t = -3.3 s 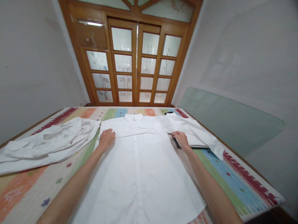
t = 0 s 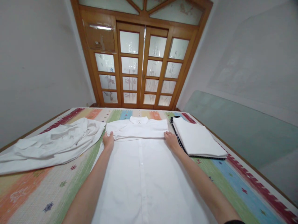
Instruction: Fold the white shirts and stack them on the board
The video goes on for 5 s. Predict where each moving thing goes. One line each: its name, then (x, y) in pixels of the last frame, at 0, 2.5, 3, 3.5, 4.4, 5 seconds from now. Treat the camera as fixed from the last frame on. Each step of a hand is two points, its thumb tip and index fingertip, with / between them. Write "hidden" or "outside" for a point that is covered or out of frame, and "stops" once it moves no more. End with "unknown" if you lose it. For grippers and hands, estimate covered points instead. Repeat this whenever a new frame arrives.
left hand: (111, 132)/(109, 129) (109, 135)/(106, 131) (110, 134)/(107, 131) (111, 135)/(112, 132) (121, 136)/(121, 133) (122, 136)/(119, 132)
right hand: (168, 137)/(165, 136) (168, 126)/(168, 125) (167, 125)/(165, 121) (165, 123)/(166, 123) (161, 129)/(166, 126) (158, 130)/(161, 126)

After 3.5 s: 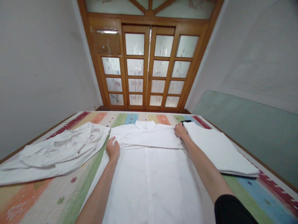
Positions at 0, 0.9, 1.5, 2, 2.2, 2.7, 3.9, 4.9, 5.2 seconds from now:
white button-up shirt: (148, 168) (147, 169) (148, 168) (147, 167) (147, 166) (148, 169) (149, 184) stops
left hand: (115, 142)/(116, 138) (125, 142)/(125, 139) (127, 143)/(124, 138) (123, 133)/(117, 130) (122, 134)/(117, 130) (125, 143)/(122, 137) (118, 171)/(114, 158) (122, 163)/(118, 153) (122, 163)/(118, 153)
right hand: (174, 128)/(175, 128) (170, 135)/(175, 132) (166, 136)/(169, 132) (166, 136)/(170, 132) (166, 136)/(171, 131) (166, 137)/(168, 132) (179, 172)/(185, 160) (179, 154)/(180, 150) (178, 151)/(181, 148)

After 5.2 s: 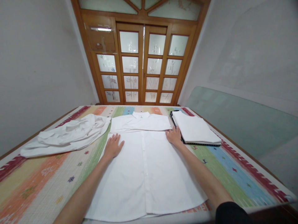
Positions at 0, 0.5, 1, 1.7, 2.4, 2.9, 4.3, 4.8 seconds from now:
right hand: (167, 132)/(170, 131) (167, 132)/(170, 131) (175, 133)/(174, 133) (167, 134)/(170, 134) (165, 132)/(170, 129) (165, 136)/(171, 132) (163, 129)/(167, 126) (165, 142)/(167, 135)

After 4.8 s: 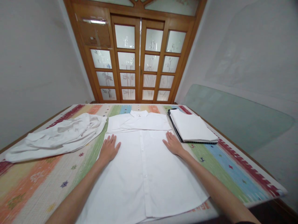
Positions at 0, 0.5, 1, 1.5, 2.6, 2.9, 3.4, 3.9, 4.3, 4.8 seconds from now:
left hand: (119, 143)/(115, 137) (111, 153)/(109, 144) (103, 164)/(100, 153) (101, 149)/(99, 145) (103, 151)/(102, 151) (102, 146)/(101, 148) (103, 148)/(100, 151) (104, 146)/(100, 148) (100, 156)/(95, 154) (94, 153)/(96, 148)
right hand: (163, 141)/(165, 133) (176, 157)/(175, 146) (185, 163)/(183, 152) (180, 150)/(180, 145) (180, 142)/(180, 143) (182, 141)/(181, 142) (176, 143)/(177, 145) (177, 144)/(179, 146) (181, 153)/(182, 151) (186, 148)/(183, 142)

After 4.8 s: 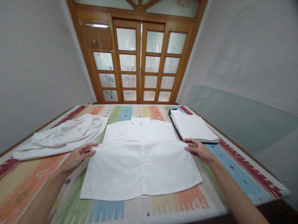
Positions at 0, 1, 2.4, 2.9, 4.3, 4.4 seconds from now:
white button-up shirt: (142, 154) (140, 145) (140, 138) stops
left hand: (96, 152)/(98, 147) (106, 145)/(101, 148) (104, 147)/(100, 149) (100, 158)/(95, 161) (113, 128)/(110, 131) (110, 122)/(108, 126)
right hand: (185, 148)/(183, 142) (177, 141)/(179, 142) (178, 144)/(181, 139) (181, 152)/(181, 149) (172, 126)/(171, 127) (171, 123)/(171, 124)

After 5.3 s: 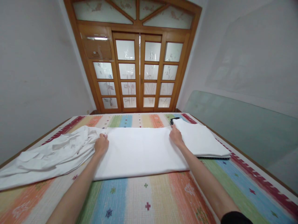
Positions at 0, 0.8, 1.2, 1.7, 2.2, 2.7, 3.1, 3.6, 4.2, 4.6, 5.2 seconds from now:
left hand: (105, 136)/(105, 137) (105, 143)/(102, 143) (105, 147)/(100, 147) (104, 149)/(102, 147) (136, 156)/(136, 149) (117, 160)/(115, 152) (139, 145)/(140, 139) (122, 139)/(119, 135) (156, 168)/(154, 156) (129, 163)/(127, 153) (122, 153)/(118, 146)
right hand: (173, 131)/(171, 127) (176, 139)/(174, 135) (175, 140)/(175, 136) (173, 141)/(171, 139) (140, 166)/(138, 155) (167, 162)/(170, 151) (141, 146)/(139, 140) (162, 136)/(166, 132) (157, 137)/(158, 133) (161, 142)/(163, 136) (151, 176)/(146, 164)

